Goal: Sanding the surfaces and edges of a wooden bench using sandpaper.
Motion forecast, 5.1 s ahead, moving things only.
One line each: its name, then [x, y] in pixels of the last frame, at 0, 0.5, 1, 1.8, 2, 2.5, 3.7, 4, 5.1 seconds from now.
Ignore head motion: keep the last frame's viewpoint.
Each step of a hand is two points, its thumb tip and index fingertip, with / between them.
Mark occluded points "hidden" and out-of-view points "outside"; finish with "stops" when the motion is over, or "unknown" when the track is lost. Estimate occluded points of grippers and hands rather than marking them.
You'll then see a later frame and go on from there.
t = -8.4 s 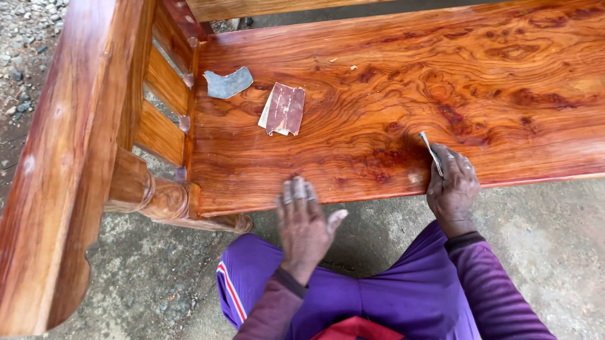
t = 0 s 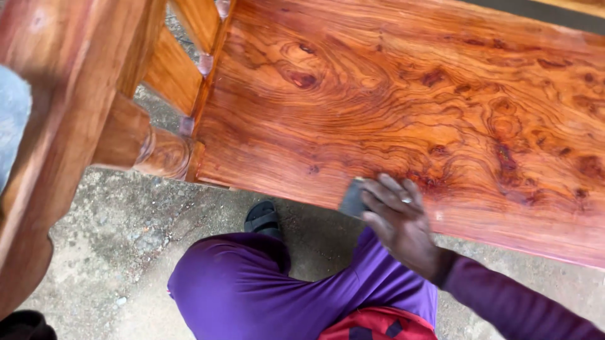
small folded gray sandpaper: [355, 198] [384, 215] [287, 182] [326, 197] [337, 195] [324, 190] [316, 186] [249, 174] [228, 169]
right hand: [364, 219]/[364, 194] [395, 232]/[387, 218] [315, 203]/[299, 186] [353, 213]/[330, 199] [353, 215]/[336, 201] [349, 209]/[332, 195] [339, 203]/[327, 189] [277, 191]/[257, 172] [244, 184]/[223, 168]

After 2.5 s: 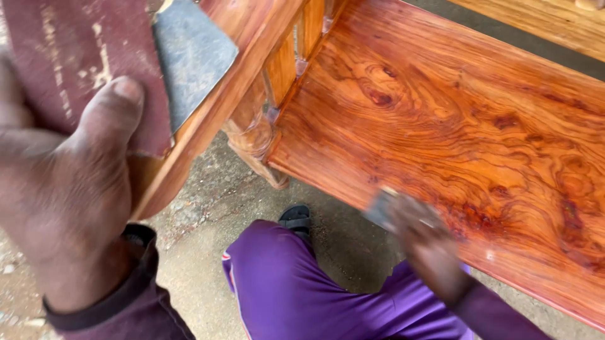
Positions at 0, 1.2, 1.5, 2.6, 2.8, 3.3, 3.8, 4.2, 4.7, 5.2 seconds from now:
small folded gray sandpaper: [382, 208] [373, 203] [314, 177] [300, 167] [278, 167] [279, 149] [278, 165] [279, 159] [277, 152] [291, 139]
left hand: [120, 107]/[95, 83] [131, 105]/[153, 97] [123, 109]/[90, 101] [118, 114]/[86, 117] [113, 118]/[85, 110] [108, 106]/[75, 101] [112, 102]/[81, 102] [124, 91]/[90, 93] [121, 90]/[85, 99] [113, 107]/[81, 110]
right hand: [403, 232]/[390, 215] [393, 224]/[385, 207] [336, 198]/[323, 176] [311, 185]/[296, 166] [290, 174]/[281, 158] [284, 157]/[286, 140] [293, 176]/[281, 151] [297, 169]/[286, 150] [293, 168]/[284, 152] [296, 154]/[292, 147]

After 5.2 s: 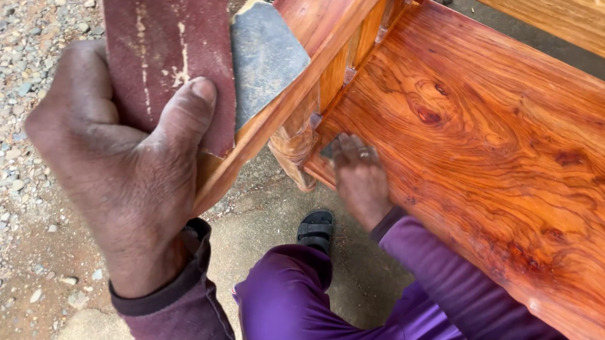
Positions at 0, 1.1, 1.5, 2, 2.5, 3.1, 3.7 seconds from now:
small folded gray sandpaper: [329, 150] [315, 164] [321, 176] [315, 184] [323, 185] [339, 188] [361, 203]
maroon sandpaper sheet: [170, 64] [169, 76] [179, 82] [171, 86] [181, 80] [177, 81] [181, 67]
torn blue-gray sandpaper piece: [266, 59] [262, 64] [268, 73] [262, 72] [263, 73] [267, 71] [271, 65]
left hand: [183, 109]/[156, 109] [185, 101]/[158, 101] [188, 98]/[156, 105] [185, 107]/[152, 77] [194, 96]/[154, 79] [183, 109]/[156, 91] [193, 106]/[165, 109]
right hand: [332, 167]/[328, 159] [326, 169]/[322, 158] [333, 188]/[323, 171] [330, 204]/[316, 182] [333, 200]/[319, 181] [348, 202]/[331, 186] [363, 218]/[346, 205]

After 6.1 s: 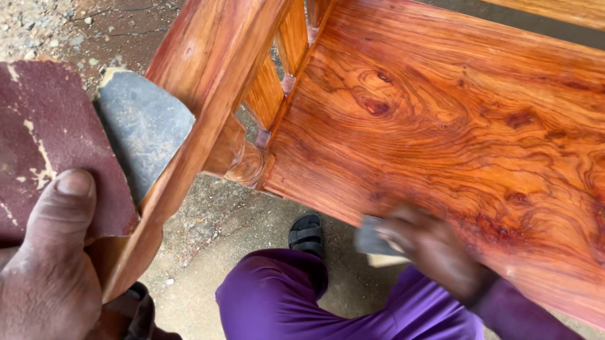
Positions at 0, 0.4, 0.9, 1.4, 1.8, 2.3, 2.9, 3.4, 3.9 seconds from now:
small folded gray sandpaper: [378, 240] [283, 210] [289, 190] [328, 183] [347, 211] [317, 201] [329, 210] [310, 189] [290, 185]
maroon sandpaper sheet: [55, 149] [29, 151] [30, 145] [25, 157] [1, 157] [29, 151] outside [66, 144] [31, 161]
torn blue-gray sandpaper piece: [147, 123] [150, 128] [154, 124] [149, 132] [138, 125] [147, 124] [61, 154] [171, 125] [148, 128]
left hand: [48, 170]/[12, 139] [73, 177]/[12, 151] [91, 174]/[37, 173] [74, 186]/[16, 162] [63, 208]/[15, 202] [72, 197]/[36, 195] [54, 196]/[70, 183] [97, 174]/[59, 138] [57, 180]/[9, 139]
right hand: [387, 238]/[382, 233] [296, 206]/[290, 194] [300, 190]/[300, 184] [329, 222]/[326, 190] [344, 252]/[332, 221] [322, 238]/[307, 207] [330, 250]/[321, 219] [322, 222]/[309, 199] [297, 218]/[285, 196]

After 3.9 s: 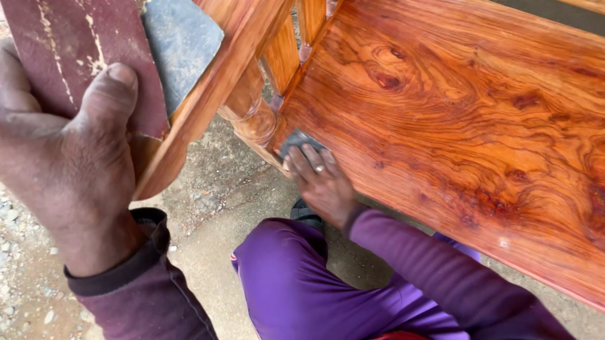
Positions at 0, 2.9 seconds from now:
small folded gray sandpaper: [299, 146] [525, 247]
right hand: [304, 179]/[293, 157] [431, 256]/[517, 252]

